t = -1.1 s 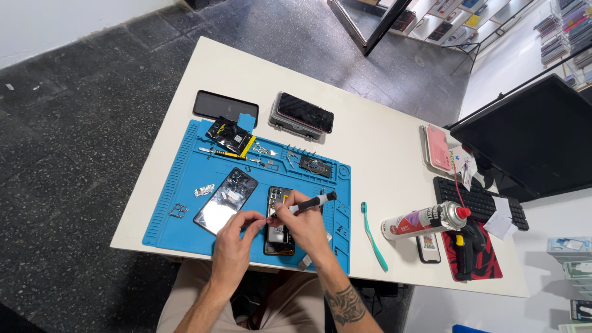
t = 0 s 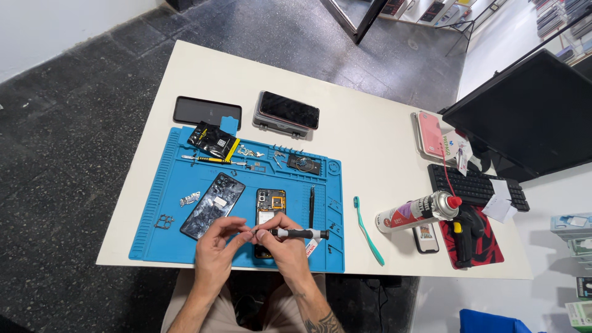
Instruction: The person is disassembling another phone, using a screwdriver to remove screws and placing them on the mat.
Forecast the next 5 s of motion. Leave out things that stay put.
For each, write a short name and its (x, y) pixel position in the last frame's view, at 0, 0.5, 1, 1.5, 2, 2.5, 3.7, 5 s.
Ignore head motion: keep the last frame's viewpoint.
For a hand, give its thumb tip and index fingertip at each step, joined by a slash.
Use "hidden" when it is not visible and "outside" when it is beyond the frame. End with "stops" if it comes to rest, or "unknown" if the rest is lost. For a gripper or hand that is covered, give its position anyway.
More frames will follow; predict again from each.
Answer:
black and silver precision screwdriver: (294, 234) (297, 235) (296, 234) (289, 193) (285, 193) (274, 197) hidden hidden
left hand: (249, 235)/(244, 221) (253, 235)/(252, 227) (253, 234)/(254, 231) (245, 230)/(252, 226) (245, 231)/(251, 228) (276, 215)/(274, 193) (269, 230)/(255, 195) (269, 232)/(255, 198)
right hand: (257, 229)/(259, 231) (260, 230)/(263, 232) (260, 231)/(263, 232) (265, 204)/(268, 208) (263, 204)/(268, 208) (258, 210)/(261, 206) (264, 194)/(275, 181) (265, 192)/(278, 187)

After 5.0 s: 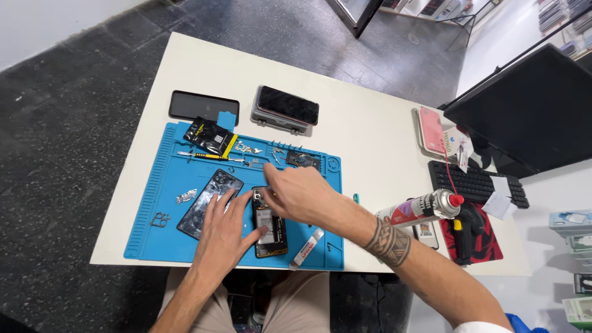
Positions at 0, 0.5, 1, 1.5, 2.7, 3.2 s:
black and silver precision screwdriver: hidden hidden (324, 236) (328, 274) (348, 286) (347, 286)
left hand: (265, 230)/(251, 195) (266, 230)/(251, 195) (281, 189)/(281, 186) (330, 163)/(330, 169) (338, 168)/(341, 166) (345, 166)/(338, 161)
right hand: (260, 189)/(274, 184) (256, 190)/(277, 188) (329, 232)/(330, 235) (348, 266)/(341, 273) (360, 268)/(362, 278) (361, 269)/(363, 280)

